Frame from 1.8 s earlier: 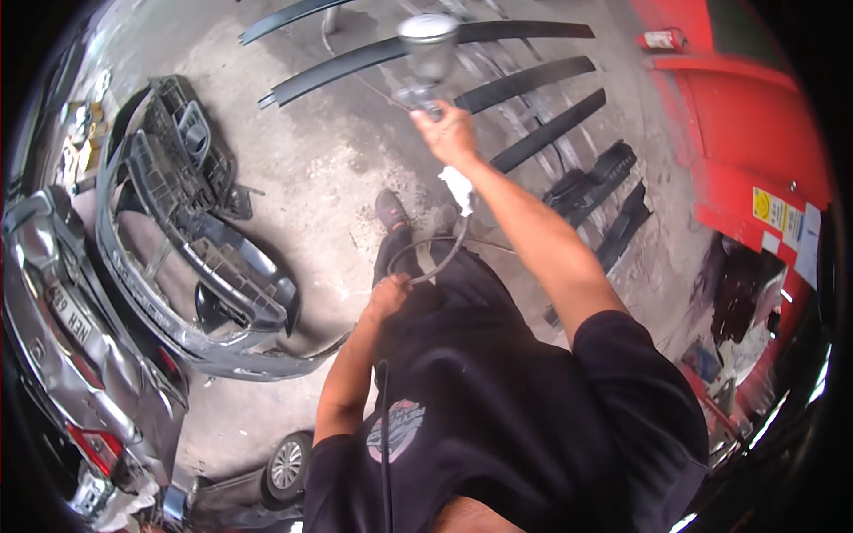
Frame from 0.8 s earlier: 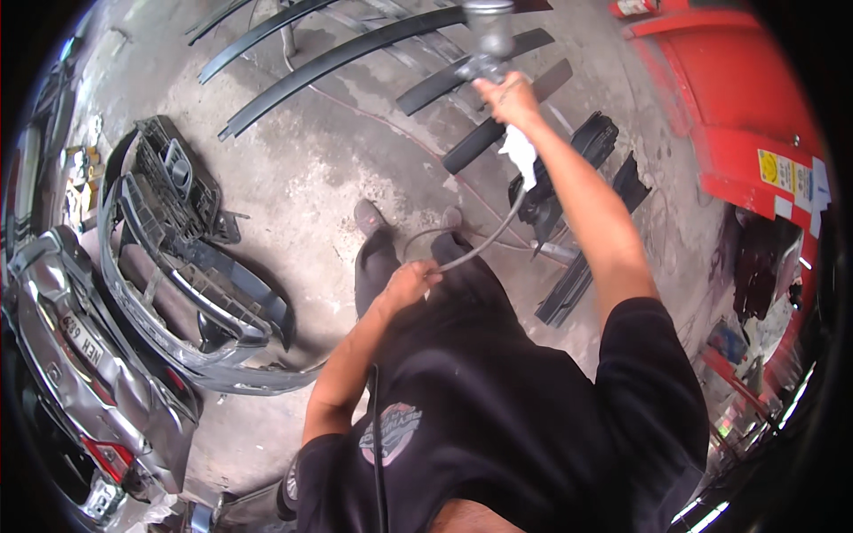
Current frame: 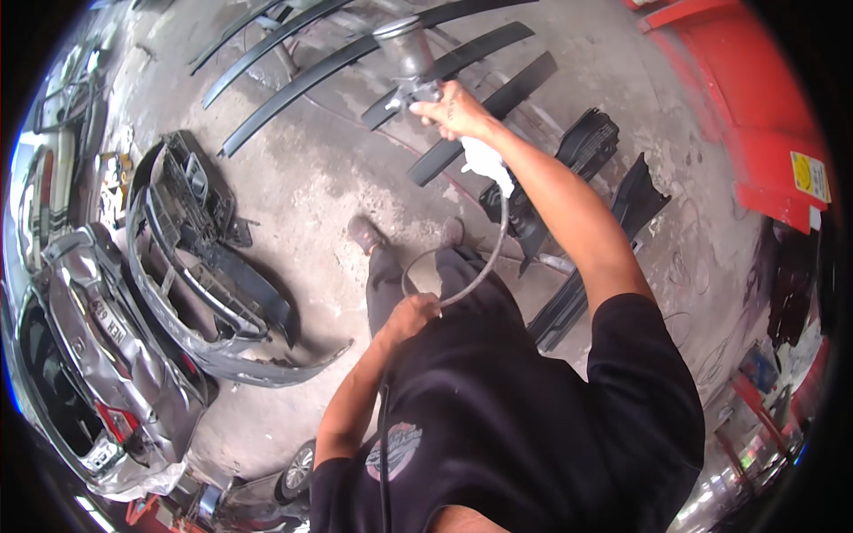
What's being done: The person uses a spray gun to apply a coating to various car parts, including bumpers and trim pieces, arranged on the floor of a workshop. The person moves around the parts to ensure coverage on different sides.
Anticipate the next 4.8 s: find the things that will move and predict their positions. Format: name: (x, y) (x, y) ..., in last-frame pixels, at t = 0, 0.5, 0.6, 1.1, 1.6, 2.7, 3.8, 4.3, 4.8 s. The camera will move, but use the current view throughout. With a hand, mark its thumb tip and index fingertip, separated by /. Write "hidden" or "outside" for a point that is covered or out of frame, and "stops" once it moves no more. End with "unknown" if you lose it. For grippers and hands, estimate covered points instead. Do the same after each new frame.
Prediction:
silver spray gun with paint cup: (413, 77) (602, 14) (597, 24) (418, 128) (604, 66) (570, 86) (608, 126) (562, 149) (592, 151)
air hose with white rag tied on: (477, 280) (532, 230) (532, 232) (492, 306) (506, 255) (515, 289) (510, 303) (495, 326) (488, 312)
left hand: (437, 312)/(439, 307) (483, 277)/(481, 260) (473, 281)/(472, 266) (426, 324)/(421, 320) (448, 295)/(449, 286) (455, 303)/(456, 298) (440, 310)/(444, 302) (428, 316)/(428, 311) (421, 312)/(425, 305)
right hand: (416, 106)/(428, 111) (583, 30)/(594, 34) (577, 39)/(589, 44) (427, 167)/(434, 161) (578, 76)/(582, 85) (559, 100)/(569, 96) (584, 140)/(592, 138) (551, 179)/(560, 185) (570, 166)/(578, 159)

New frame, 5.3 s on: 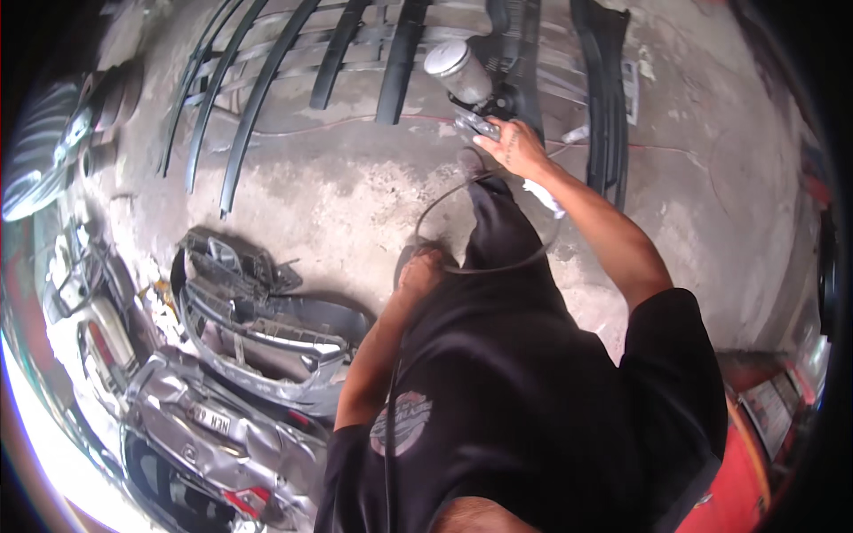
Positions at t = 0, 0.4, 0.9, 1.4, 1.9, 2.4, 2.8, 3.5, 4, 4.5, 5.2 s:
silver spray gun with paint cup: (469, 101) (550, 177) (497, 158) (506, 191) (491, 220) (484, 208) (473, 197) (501, 212) (538, 263) (522, 264) (516, 212)
air hose with white rag tied on: (498, 269) (432, 304) (403, 285) (363, 252) (388, 254) (432, 230) hidden hidden (440, 285) (429, 267) (403, 240)
left hand: (437, 265)/(440, 260) (397, 299)/(401, 291) (383, 286)/(387, 279) (326, 257)/(332, 240) (271, 244)/(295, 207) (299, 220)/(319, 197) (301, 219)/(322, 197) (300, 218)/(319, 199) (304, 215)/(322, 199) (299, 217)/(316, 200) (292, 228)/(305, 209)
right hand: (478, 138)/(486, 122) (512, 190)/(519, 198) (460, 179)/(467, 186) (470, 191)/(472, 196) (466, 220)/(476, 221) (464, 211)/(472, 206) (450, 205)/(460, 197) (478, 219)/(486, 212) (523, 262)/(528, 259) (515, 257)/(519, 256) (489, 202)/(500, 207)

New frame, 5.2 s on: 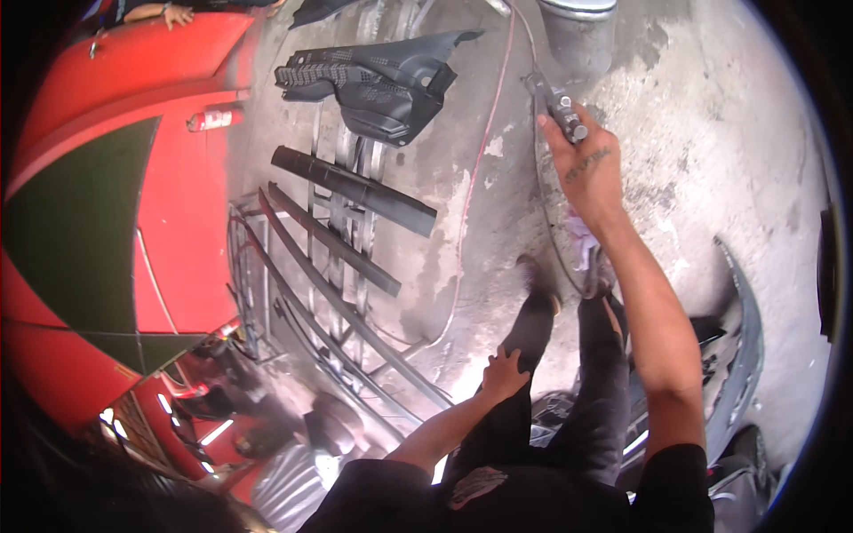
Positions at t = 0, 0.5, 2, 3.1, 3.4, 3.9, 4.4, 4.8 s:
silver spray gun with paint cup: (562, 80) (481, 55) (429, 160) (212, 134) (230, 127) (212, 122) (275, 109) (207, 104)
air hose with white rag tied on: (573, 282) (535, 286) (439, 283) (382, 266) (392, 268) (360, 267) (419, 297) (358, 260)
left hand: (526, 376)/(517, 351) (532, 392)/(524, 364) (523, 357)/(506, 326) (484, 310)/(490, 278) (487, 319)/(494, 284) (437, 315)/(450, 269) (477, 353)/(495, 309) (436, 314)/(450, 264)
right hand: (541, 123)/(558, 106) (471, 108)/(492, 92) (423, 215)/(444, 200) (236, 160)/(249, 147) (252, 153)/(266, 142) (233, 142)/(244, 127) (293, 139)/(310, 135) (223, 122)/(241, 117)

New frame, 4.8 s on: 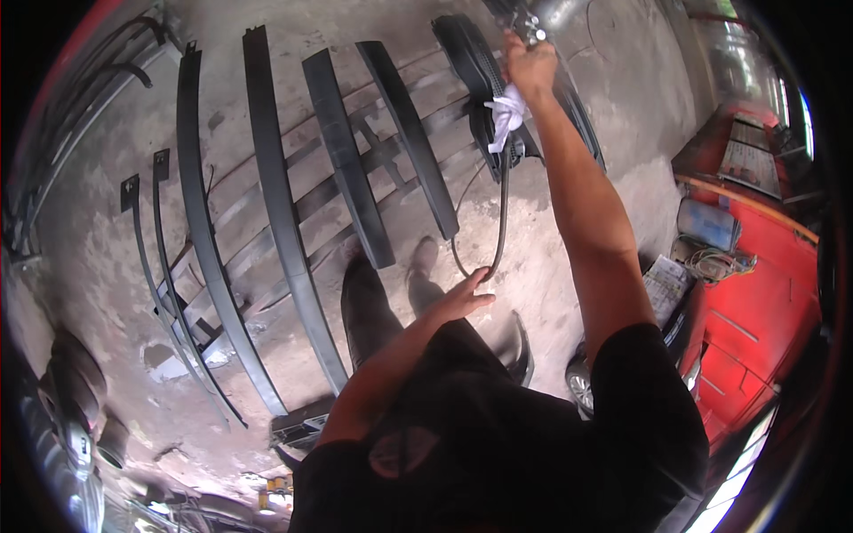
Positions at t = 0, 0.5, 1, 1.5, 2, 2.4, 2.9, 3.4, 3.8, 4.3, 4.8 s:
silver spray gun with paint cup: (533, 24) (582, 189) (581, 150) (587, 181) (614, 174) (588, 108) (609, 174) (546, 12) (610, 108) (608, 101) (641, 214)
air hose with white rag tied on: (500, 247) (500, 305) (498, 282) (507, 294) (526, 266) (536, 251) (526, 260) (524, 205) (534, 237) (534, 238) (535, 281)
left hand: (494, 299)/(486, 269) (481, 339)/(479, 317) (479, 319)/(475, 294) (479, 330)/(477, 309) (496, 310)/(488, 289) (510, 302)/(502, 289) (492, 314)/(488, 301) (507, 281)/(499, 267) (499, 297)/(492, 289) (497, 296)/(492, 284) (483, 318)/(477, 305)
right hand: (507, 38)/(510, 56) (558, 190)/(553, 202) (558, 158)/(551, 174) (567, 191)/(556, 201) (595, 168)/(593, 174) (571, 120)/(569, 122) (586, 171)/(584, 179) (528, 17)/(531, 26) (585, 106)/(584, 118) (587, 105)/(581, 118) (619, 205)/(617, 216)

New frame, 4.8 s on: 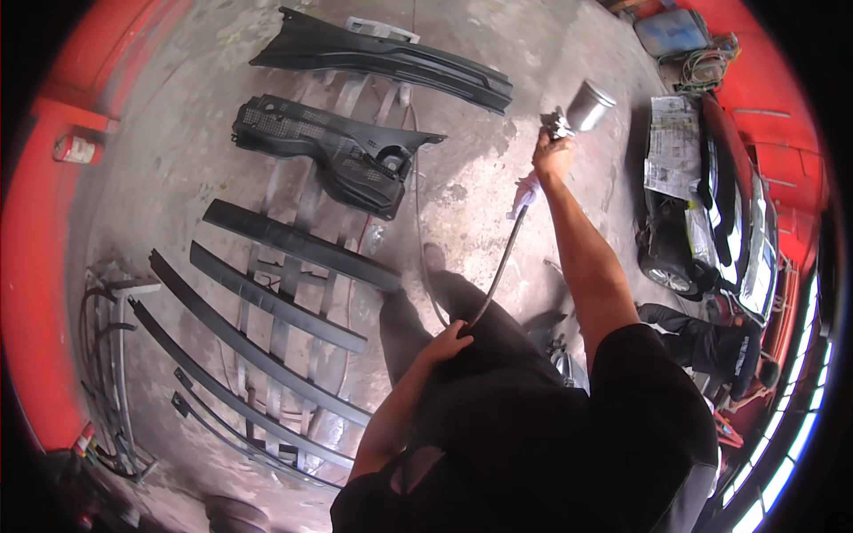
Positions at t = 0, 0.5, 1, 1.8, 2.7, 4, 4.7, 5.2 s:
silver spray gun with paint cup: (570, 117) (448, 83) (586, 145) (585, 84) (527, 52) (392, 48) (276, 6) (279, 22)
air hose with white rag tied on: (497, 277) (462, 279) (511, 268) (581, 197) (563, 110) (513, 36) outside outside
left hand: (471, 337)/(465, 324) (452, 335)/(443, 327) (462, 307)/(452, 304) (504, 237)/(491, 237) (556, 175)/(553, 184) (578, 75)/(579, 79) (525, 17)/(533, 25) (516, 6)/(522, 16)
right hand: (538, 128)/(547, 139) (431, 110)/(436, 123) (562, 152)/(562, 158) (595, 106)/(592, 108) (550, 50)/(529, 47) (422, 46)/(410, 54) (306, 11)/(302, 17) (310, 17)/(303, 24)

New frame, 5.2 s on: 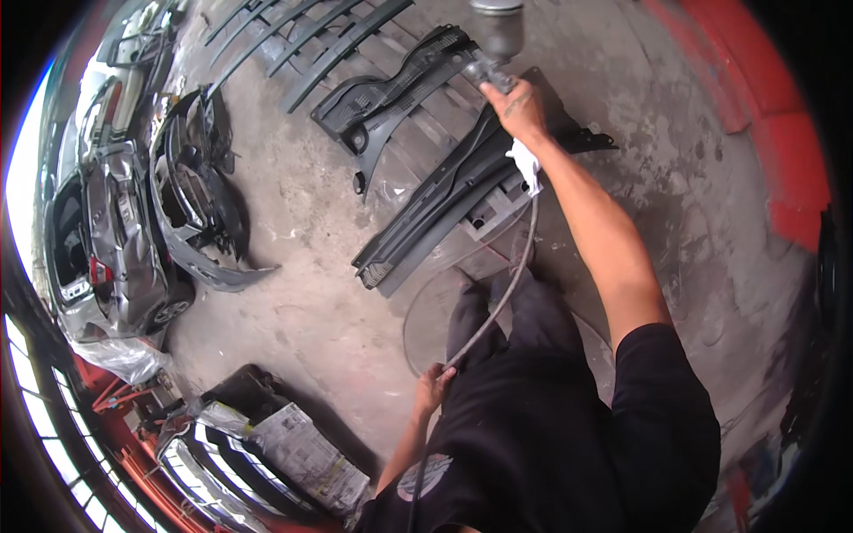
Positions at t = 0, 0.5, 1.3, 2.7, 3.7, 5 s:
silver spray gun with paint cup: (494, 56) (392, 84) (528, 93) (425, 228) (648, 126) (510, 257)
air hose with white rag tied on: (496, 306) (477, 318) (508, 339) (501, 374) (552, 356) (507, 400)
left hand: (454, 369)/(447, 371) (447, 381)/(445, 386) (450, 380)/(444, 382) (454, 394)/(448, 394) (472, 383)/(465, 378) (452, 409)/(448, 408)
right hand: (484, 86)/(494, 87) (388, 120)/(400, 115) (513, 129)/(526, 121) (437, 265)/(444, 242) (624, 156)/(637, 150) (499, 294)/(514, 272)

